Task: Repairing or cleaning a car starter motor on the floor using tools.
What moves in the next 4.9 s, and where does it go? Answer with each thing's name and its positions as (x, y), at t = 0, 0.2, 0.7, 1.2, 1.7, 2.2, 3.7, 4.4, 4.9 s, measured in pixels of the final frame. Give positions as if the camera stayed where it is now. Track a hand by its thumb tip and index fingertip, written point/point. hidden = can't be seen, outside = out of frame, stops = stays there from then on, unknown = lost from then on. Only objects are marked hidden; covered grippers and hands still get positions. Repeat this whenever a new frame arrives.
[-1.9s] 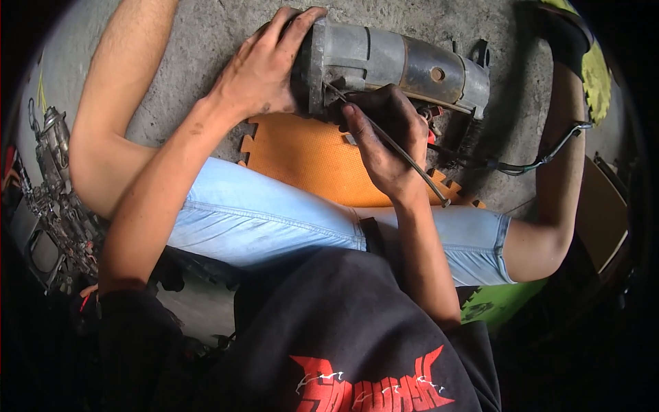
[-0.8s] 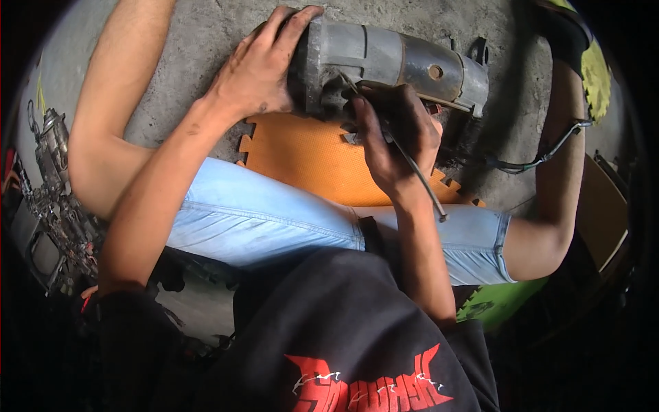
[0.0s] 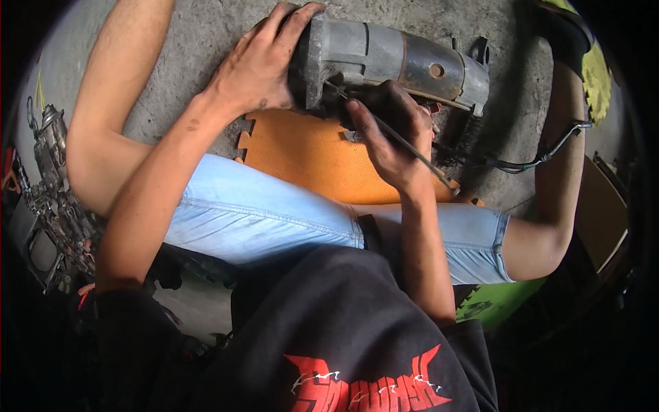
grey starter motor: (387, 64) (387, 62) (386, 63) (385, 61) (387, 62) (392, 63) (384, 62) (376, 79) (376, 76)
long thin metal bolt: (393, 135) (394, 131) (394, 134) (396, 132) (395, 127) (413, 156) (331, 188) stops
black and red screwdriver tool: hidden hidden hidden hidden (395, 144) (395, 144) (414, 121) (382, 52) (376, 56)
left hand: (298, 92)/(317, 3) (296, 91)/(317, 2) (294, 87)/(315, 2) (299, 88)/(314, 0) (299, 82)/(323, 6) (305, 81)/outside (280, 67)/(330, 2) (282, 59)/(332, 1) (285, 58)/outside
right hand: (355, 104)/(365, 107) (350, 98)/(361, 104) (351, 104)/(361, 112) (352, 105)/(363, 110) (355, 105)/(361, 110) (361, 154)/(361, 139) (420, 137)/(423, 98) (401, 48)/(412, 23) (399, 45)/(405, 11)

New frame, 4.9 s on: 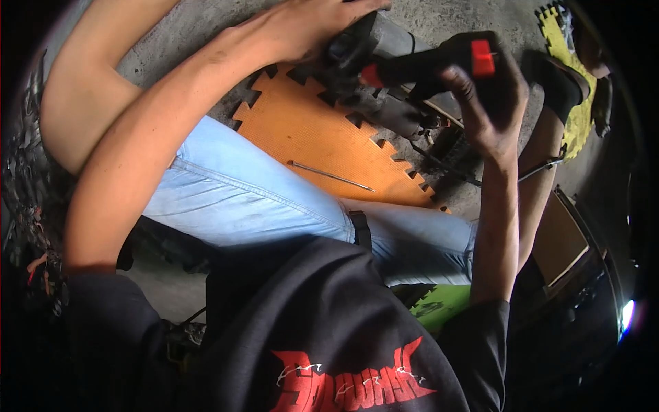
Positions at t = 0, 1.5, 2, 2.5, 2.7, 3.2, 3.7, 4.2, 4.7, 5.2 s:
grey starter motor: (402, 80) (402, 76) (412, 71) (411, 67) (409, 71) (410, 78) (404, 69) (401, 69) (393, 75) (383, 67)
black and red screwdriver tool: (428, 67) (439, 59) (433, 106) (427, 104) (422, 119) (454, 55) (451, 84) (528, 122) (513, 106) (468, 87)
left hand: (318, 36)/outside (320, 29)/outside (316, 43)/(383, 1) (304, 43)/outside (320, 41)/(373, 8) (310, 39)/(384, 2) (303, 42)/outside (295, 60)/outside (302, 69)/outside (310, 68)/outside
right hand: (448, 65)/(460, 39) (460, 66)/(472, 39) (436, 125)/(462, 98) (434, 120)/(454, 99) (418, 140)/(429, 119) (448, 65)/(464, 44) (467, 87)/(478, 73) (538, 125)/(542, 115) (520, 117)/(520, 105) (437, 96)/(459, 64)

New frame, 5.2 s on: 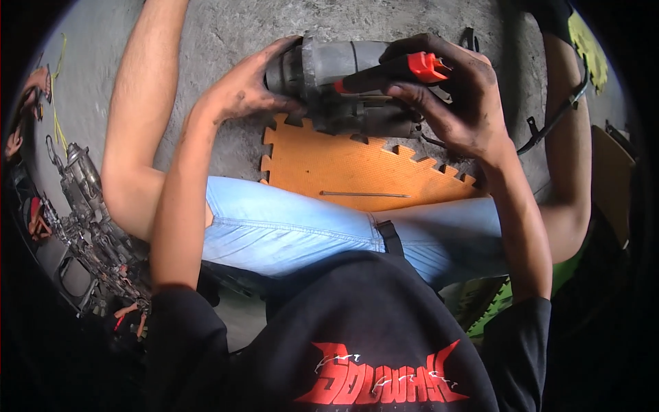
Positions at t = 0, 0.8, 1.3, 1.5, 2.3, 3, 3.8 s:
black and red screwdriver tool: (391, 74) (396, 65) (391, 70) (388, 57) (373, 155) (361, 154) (351, 155)
right hand: (394, 92)/(397, 48) (402, 75)/(402, 52) (396, 79)/(403, 63) (391, 64)/(403, 56) (355, 159)/(372, 128) (336, 160)/(358, 126) (334, 166)/(350, 129)

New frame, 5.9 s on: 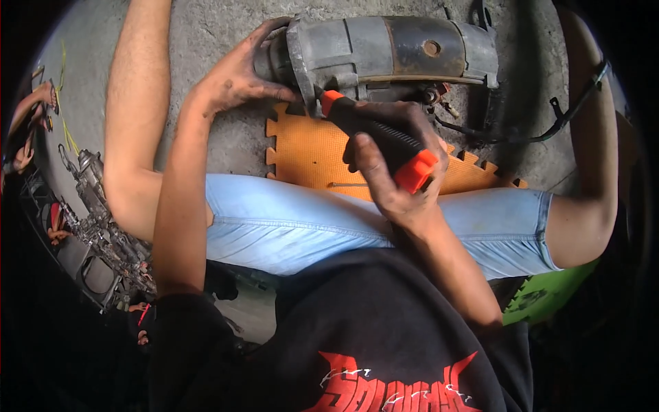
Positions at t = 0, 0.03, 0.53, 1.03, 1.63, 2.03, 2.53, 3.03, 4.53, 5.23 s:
black and red screwdriver tool: (377, 136) (382, 135) (374, 138) (378, 136) (372, 133) (378, 136) (475, 25) (436, 3) (556, 60) (551, 65)
left hand: (294, 105)/(292, 20) (293, 105)/(291, 21) (292, 105)/(293, 18) (292, 105)/(293, 18) (295, 105)/(291, 20) (290, 111)/(285, 21) (292, 109)/(287, 16) (293, 106)/(287, 13) (307, 123)/(279, 34) (286, 120)/(278, 51)
right hand: (359, 138)/(365, 113) (361, 137)/(367, 113) (356, 142)/(365, 114) (360, 141)/(364, 113) (361, 139)/(360, 114) (372, 148)/(361, 113) (474, 40)/(470, 14) (410, 17)/(428, 14) (565, 43)/(550, 38) (558, 38)/(547, 33)

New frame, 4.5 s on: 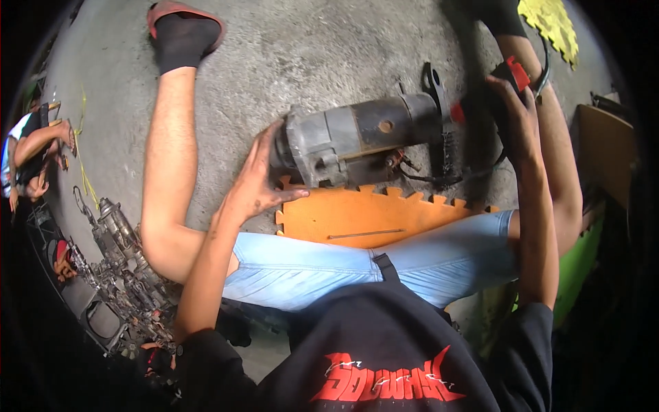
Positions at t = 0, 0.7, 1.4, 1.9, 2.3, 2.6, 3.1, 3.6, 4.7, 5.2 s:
black and red screwdriver tool: (492, 95) (492, 99) (454, 124) (493, 106) (451, 86) (376, 88) (371, 88) (376, 85) (357, 88) (358, 83)
left hand: (305, 190)/(279, 121) (289, 189)/(278, 131) (276, 117)/(293, 131) (270, 124)/(272, 154) (270, 125)/(271, 151) (270, 122)/(273, 148) (272, 121)/(278, 149) (273, 117)/(283, 146) (273, 115)/(282, 143) (275, 116)/(293, 137)
right hand: (496, 76)/(486, 76) (494, 72)/(487, 70) (419, 105)/(436, 115) (498, 76)/(476, 73) (466, 53)/(449, 58) (364, 81)/(374, 83) (355, 88)/(369, 82) (361, 81)/(374, 81) (340, 84)/(350, 82) (341, 82)/(352, 87)

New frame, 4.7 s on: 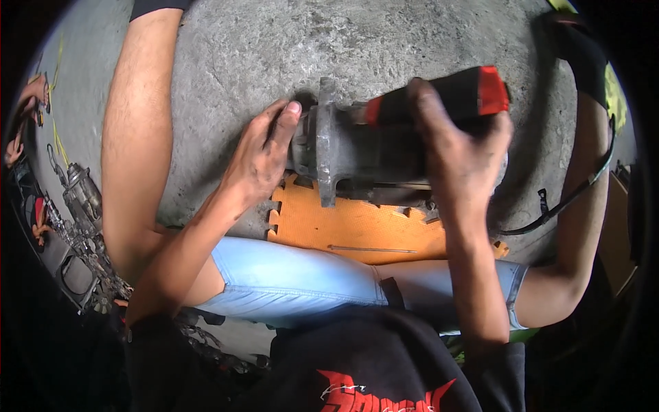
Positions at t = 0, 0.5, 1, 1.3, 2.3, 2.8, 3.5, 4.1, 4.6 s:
grey starter motor: (391, 152) (393, 154) (379, 155) (377, 154) (391, 158) (386, 154) (388, 153) (390, 151) (393, 146)
black and red screwdriver tool: (437, 101) (445, 99) (437, 95) (418, 88) (430, 117) (417, 109) (428, 114) (416, 120) (425, 110)
left hand: (295, 98)/(294, 128) (298, 100)/(311, 124) (283, 100)/(298, 120) (285, 96)/(302, 114) (293, 99)/(308, 109) (303, 100)/(305, 121) (304, 123)/(314, 91) (290, 123)/(317, 89) (308, 129)/(320, 88)
right hand: (417, 87)/(426, 86) (424, 88)/(432, 99) (407, 85)/(413, 97) (388, 94)/(403, 94) (414, 139)/(430, 81) (425, 129)/(439, 80) (418, 137)/(416, 84) (417, 133)/(395, 100) (418, 125)/(409, 94)

